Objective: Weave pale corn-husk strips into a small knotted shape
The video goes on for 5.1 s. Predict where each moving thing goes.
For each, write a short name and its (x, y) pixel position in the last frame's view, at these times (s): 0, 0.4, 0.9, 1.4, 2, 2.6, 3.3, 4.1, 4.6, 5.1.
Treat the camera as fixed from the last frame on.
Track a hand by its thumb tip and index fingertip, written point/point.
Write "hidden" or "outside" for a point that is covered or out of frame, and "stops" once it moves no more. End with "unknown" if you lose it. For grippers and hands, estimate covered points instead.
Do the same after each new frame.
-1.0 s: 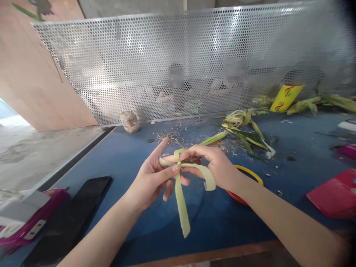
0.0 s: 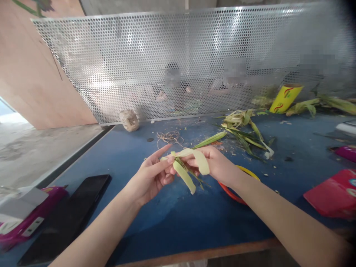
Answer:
pale woven corn-husk strips: (177, 158) (178, 163) (178, 164) (183, 154) (184, 150) (183, 151) (187, 163) (175, 159) (180, 152) (183, 153)
left hand: (177, 160)/(174, 146) (181, 167)/(175, 141) (183, 167)/(163, 135) (166, 152)/(158, 136) (179, 166)/(153, 150) (167, 157)/(153, 141) (186, 173)/(160, 138) (183, 167)/(163, 140) (168, 157)/(161, 139) (172, 159)/(163, 138)
right hand: (182, 162)/(179, 173) (179, 174)/(184, 175) (179, 171)/(181, 173) (182, 162)/(180, 157) (184, 157)/(178, 139) (183, 160)/(174, 147) (188, 164)/(184, 178) (198, 163)/(188, 166) (179, 170)/(183, 154) (189, 159)/(180, 152)

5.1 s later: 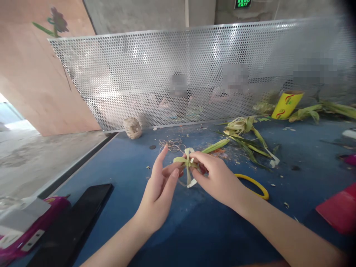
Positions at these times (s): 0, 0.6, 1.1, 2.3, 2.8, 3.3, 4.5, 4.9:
pale woven corn-husk strips: (187, 162) (179, 168) (179, 169) (182, 170) (180, 172) (179, 170) (184, 181) (183, 179)
left hand: (177, 169)/(167, 147) (185, 172)/(156, 151) (183, 170)/(156, 150) (184, 173)/(164, 146) (189, 176)/(167, 147) (183, 174)/(169, 153) (190, 188)/(184, 163) (191, 185)/(178, 155)
right hand: (193, 169)/(184, 161) (186, 172)/(178, 163) (184, 177)/(183, 177) (188, 170)/(190, 169) (186, 172)/(188, 171) (193, 172)/(190, 163) (194, 197)/(184, 197) (196, 187)/(191, 188)

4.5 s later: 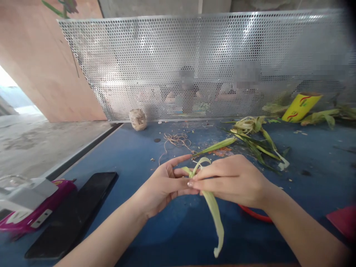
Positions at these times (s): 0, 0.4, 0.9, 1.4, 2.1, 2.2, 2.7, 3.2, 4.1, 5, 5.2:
pale woven corn-husk strips: (192, 175) (191, 173) (193, 177) (194, 178) (193, 171) (193, 171) (194, 177) (192, 179) (199, 184) (200, 186) (203, 189)
left hand: (198, 182)/(192, 157) (199, 179)/(185, 149) (203, 187)/(189, 151) (202, 186)/(185, 150) (202, 182)/(172, 143) (203, 182)/(173, 144) (202, 179)/(177, 150) (204, 191)/(175, 152) (202, 175)/(176, 144) (202, 180)/(174, 146) (203, 184)/(181, 150)
right hand: (203, 191)/(192, 191) (205, 182)/(200, 182) (203, 183)/(204, 187) (193, 174)/(208, 185) (191, 167)/(194, 165) (191, 169)/(195, 166) (199, 158)/(199, 158) (188, 181)/(182, 182) (192, 174)/(194, 165) (200, 169)/(200, 170) (197, 175)/(199, 175)

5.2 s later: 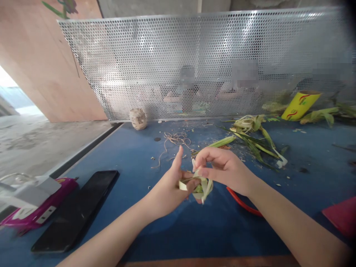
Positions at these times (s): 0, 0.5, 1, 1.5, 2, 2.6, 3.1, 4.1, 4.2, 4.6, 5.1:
pale woven corn-husk strips: (201, 185) (200, 187) (196, 184) (197, 184) (199, 188) (195, 181) (193, 178) (184, 158) stops
left hand: (201, 181)/(181, 148) (199, 180)/(186, 150) (195, 181)/(184, 149) (200, 186)/(185, 150) (201, 187)/(189, 151) (196, 178)/(186, 152) (193, 171)/(185, 150) (179, 156)/(170, 138) (179, 157)/(170, 138) (182, 154)/(172, 136) (186, 154)/(177, 138)
right hand: (195, 172)/(197, 172) (190, 171)/(190, 173) (187, 175)/(185, 175) (191, 185)/(184, 174) (191, 187)/(186, 176) (191, 184)/(185, 183) (202, 183)/(182, 176) (197, 172)/(195, 172) (191, 182)/(190, 160) (195, 173)/(199, 188) (203, 169)/(202, 179)

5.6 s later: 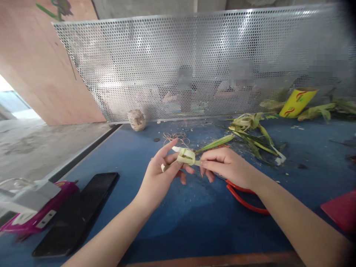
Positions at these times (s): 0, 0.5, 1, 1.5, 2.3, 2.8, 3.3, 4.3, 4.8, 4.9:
pale woven corn-husk strips: (187, 156) (193, 163) (194, 160) (195, 157) (196, 160) (197, 157) (195, 160) (199, 156) (192, 160) (193, 162)
left hand: (187, 158)/(178, 139) (196, 166)/(188, 142) (192, 164)/(185, 139) (185, 160)/(179, 136) (198, 174)/(172, 139) (198, 174)/(164, 137) (184, 162)/(177, 138) (196, 168)/(147, 142) (194, 167)/(147, 136) (195, 168)/(146, 136)
right hand: (200, 163)/(204, 177) (196, 184)/(186, 152) (194, 177)/(187, 164) (195, 167)/(192, 168) (188, 168)/(194, 168) (194, 159)/(196, 164) (193, 162)/(196, 167) (197, 150)/(196, 160) (191, 158)/(192, 168) (193, 156)/(193, 171)

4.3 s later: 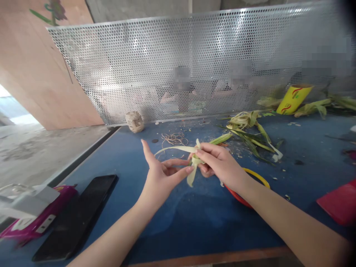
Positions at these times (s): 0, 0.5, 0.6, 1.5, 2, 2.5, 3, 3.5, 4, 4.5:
pale woven corn-husk strips: (196, 156) (188, 160) (189, 162) (190, 164) (196, 171) (184, 168) (183, 170) (180, 168) (188, 174) (189, 172)
left hand: (192, 168)/(144, 144) (191, 167)/(144, 138) (191, 168)/(142, 138) (188, 168)/(152, 136) (195, 175)/(167, 138) (192, 170)/(162, 134) (196, 177)/(170, 136) (188, 168)/(168, 134) (199, 180)/(176, 139) (198, 184)/(177, 138)
right hand: (193, 150)/(193, 161) (187, 159)/(188, 169) (189, 156)/(189, 171) (190, 159)/(189, 159) (194, 152)/(197, 154) (193, 185)/(199, 185) (193, 173)/(199, 193) (198, 170)/(207, 191) (197, 197)/(186, 179) (187, 179)/(175, 164)

